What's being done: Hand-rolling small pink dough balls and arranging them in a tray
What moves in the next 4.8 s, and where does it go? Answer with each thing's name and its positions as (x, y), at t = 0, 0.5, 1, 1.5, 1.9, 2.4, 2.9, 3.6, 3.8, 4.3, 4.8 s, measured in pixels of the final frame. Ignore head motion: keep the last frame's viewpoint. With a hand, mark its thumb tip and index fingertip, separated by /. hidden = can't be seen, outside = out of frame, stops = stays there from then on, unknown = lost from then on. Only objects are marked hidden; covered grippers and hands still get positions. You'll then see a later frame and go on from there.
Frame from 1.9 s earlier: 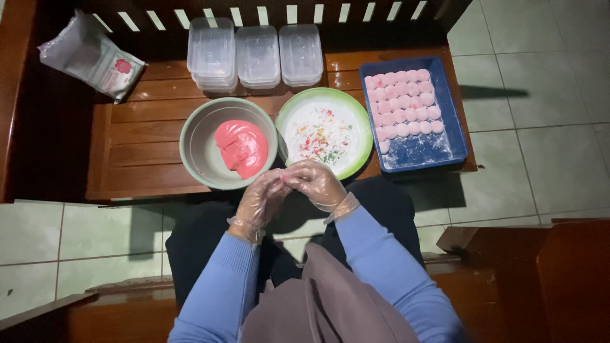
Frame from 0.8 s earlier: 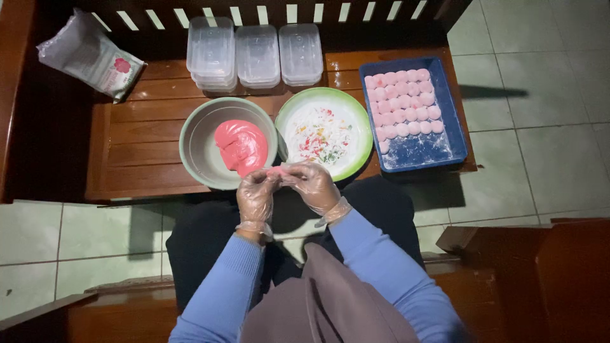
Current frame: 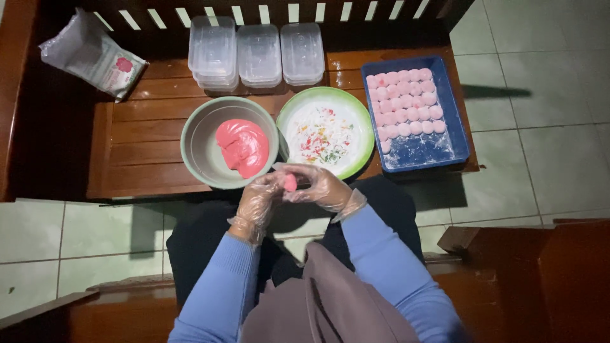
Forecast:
small pink dough ball: (290, 182) (297, 178) (290, 182) (294, 188) (292, 182) (268, 192) (267, 180) (268, 179) (268, 178) (269, 177) hidden
left hand: (288, 182)/(286, 175) (298, 183)/(293, 174) (288, 185)/(293, 179) (292, 185)/(290, 180) (291, 183)/(293, 181) (241, 165)/(272, 152) (242, 151)/(265, 135) (220, 160)/(249, 135) (248, 167)/(278, 147) (221, 166)/(254, 140) (222, 167)/(255, 145)
right hand: (288, 203)/(282, 167) (291, 185)/(285, 172) (284, 197)/(279, 168) (282, 183)/(292, 182) (282, 188)/(281, 173) (266, 204)/(257, 174) (258, 214)/(264, 159) (239, 246)/(235, 181) (247, 250)/(231, 200) (254, 218)/(265, 155) (253, 256)/(230, 201)

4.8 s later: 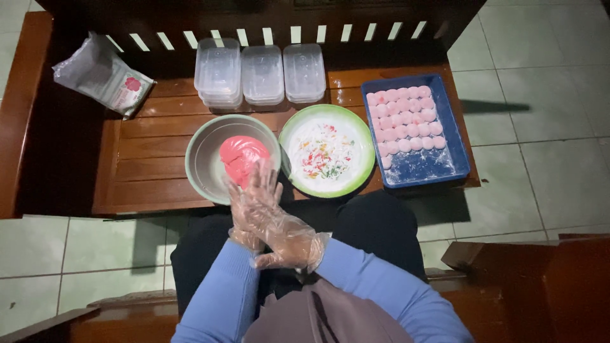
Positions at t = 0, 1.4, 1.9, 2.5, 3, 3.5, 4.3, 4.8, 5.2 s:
small pink dough ball: hidden (271, 195) (248, 206) (271, 191) (302, 159) (324, 137) (294, 155) (289, 154) (294, 148)
left hand: (226, 183)/(257, 161) (237, 174)/(272, 161) (205, 178)/(236, 156) (234, 176)/(267, 159) (238, 176)/(269, 157) (228, 167)/(249, 150) (230, 160)/(247, 145) stops
right hand: (254, 272)/(233, 217) (263, 229)/(265, 181) (255, 276)/(246, 210) (265, 221)/(271, 175) (261, 225)/(254, 208) (316, 143)/(318, 137) (303, 158)/(293, 145) (293, 156)/(295, 144) (298, 142)/(290, 139)

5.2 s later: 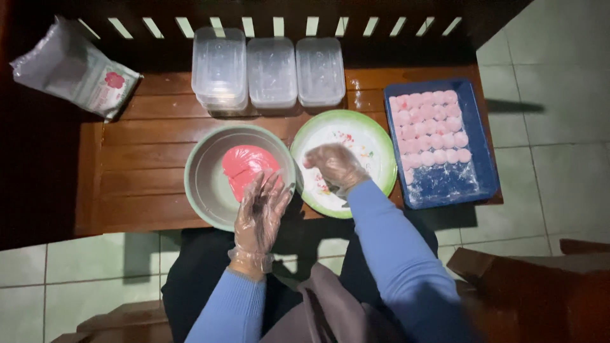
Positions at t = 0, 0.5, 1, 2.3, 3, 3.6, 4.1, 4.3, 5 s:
small pink dough ball: (309, 163) (328, 198) (329, 195) (335, 173) (318, 177) hidden hidden hidden hidden
left hand: (248, 193)/(262, 172) (249, 194)/(261, 173) (252, 193)/(262, 173) (256, 191)/(267, 172) (259, 191)/(268, 174) (259, 191)/(269, 175) (258, 191)/(268, 175) (258, 193)/(269, 176) (268, 190)/(278, 175)
right hand: (314, 157)/(304, 152) (332, 189)/(337, 190) (329, 187)/(333, 177) (330, 181)/(332, 166) (329, 173)/(323, 167) (310, 165)/(314, 161) (318, 158)/(318, 141) (320, 159)/(323, 155) (335, 159)/(334, 148)

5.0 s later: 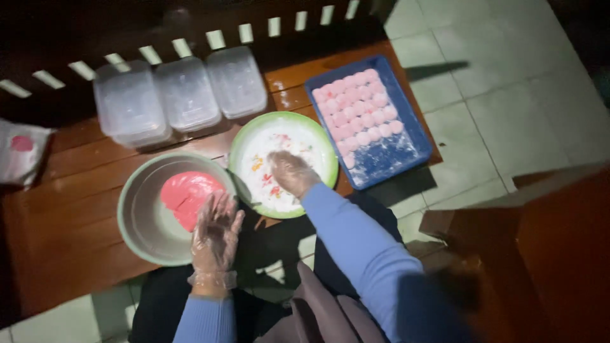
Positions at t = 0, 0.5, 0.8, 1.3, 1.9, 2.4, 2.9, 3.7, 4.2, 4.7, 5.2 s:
small pink dough ball: hidden (367, 146) (365, 161) (360, 156) (361, 158) (358, 159) (357, 158) (340, 165) stops
left hand: (202, 215)/(212, 196) (214, 209)/(224, 192) (223, 202)/(232, 185) (228, 199)/(238, 182) (230, 196)/(241, 180) (233, 194)/(243, 180) (232, 195)/(242, 182) (116, 246)/(112, 238) (138, 261)/(124, 251) (150, 252)/(144, 245) (147, 252)/(139, 248)
right hand: (270, 163)/(265, 154) (363, 149)/(359, 140) (373, 153)/(365, 150) (368, 161)/(359, 153) (371, 160)/(360, 157) (366, 159)/(358, 157) (365, 155)/(361, 157) (246, 190)/(250, 188) (191, 242)/(183, 226) (193, 228)/(188, 226) (181, 220)/(179, 213)

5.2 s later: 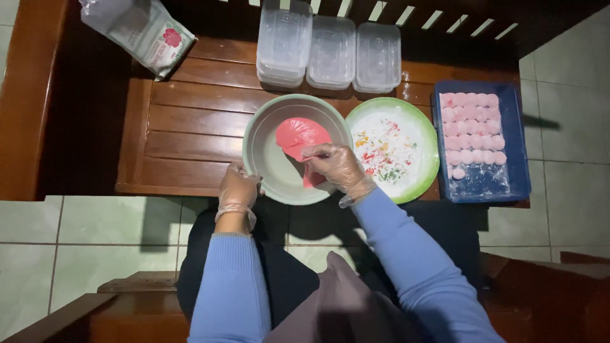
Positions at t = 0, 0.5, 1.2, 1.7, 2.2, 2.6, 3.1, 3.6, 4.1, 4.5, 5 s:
small pink dough piece: hidden hidden (309, 156) (310, 160) (311, 162) (314, 165) (318, 172) (346, 176) (388, 164) (365, 153) (285, 136)
left hand: (263, 177)/(252, 171) (261, 172)/(248, 165) (307, 166)/(305, 162) (319, 173)/(307, 159) (316, 174)/(305, 153) (306, 173)/(302, 167) (316, 177)/(315, 177) (305, 159)/(296, 161) (341, 147)/(343, 141) (363, 155)/(360, 149) (285, 131)/(287, 121)
right hand: (307, 160)/(307, 154) (317, 155)/(318, 141) (315, 157)/(311, 146) (320, 149)/(320, 137) (310, 160)/(311, 153) (305, 177)/(303, 154) (307, 182)/(304, 163) (340, 186)/(333, 177) (385, 171)/(387, 152) (374, 164)/(376, 140) (356, 151)/(354, 142)

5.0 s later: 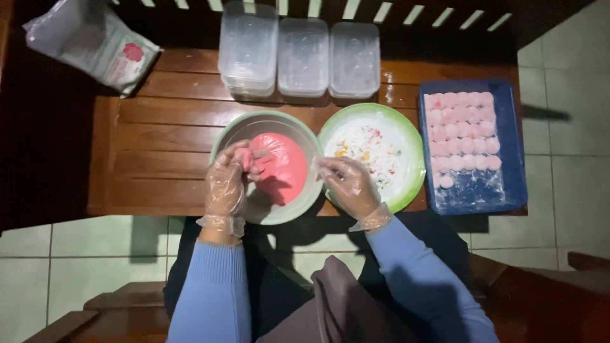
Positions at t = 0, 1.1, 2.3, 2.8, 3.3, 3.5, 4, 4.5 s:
small pink dough piece: (245, 157) (215, 157) (240, 160) (252, 157) (269, 171) (257, 164) (270, 170) (299, 175)
left hand: (244, 153)/(247, 141) (219, 162)/(217, 148) (257, 167)/(248, 142) (248, 170)/(251, 140) (284, 179)/(282, 156) (270, 168)/(269, 151) (275, 167)/(280, 151) (305, 180)/(297, 162)
right hand: (318, 172)/(317, 163) (249, 178)/(249, 172) (305, 145)/(311, 139) (280, 154)/(288, 143) (279, 177)/(280, 173) (291, 170)/(293, 167) (265, 176)/(280, 163) (308, 190)/(312, 162)

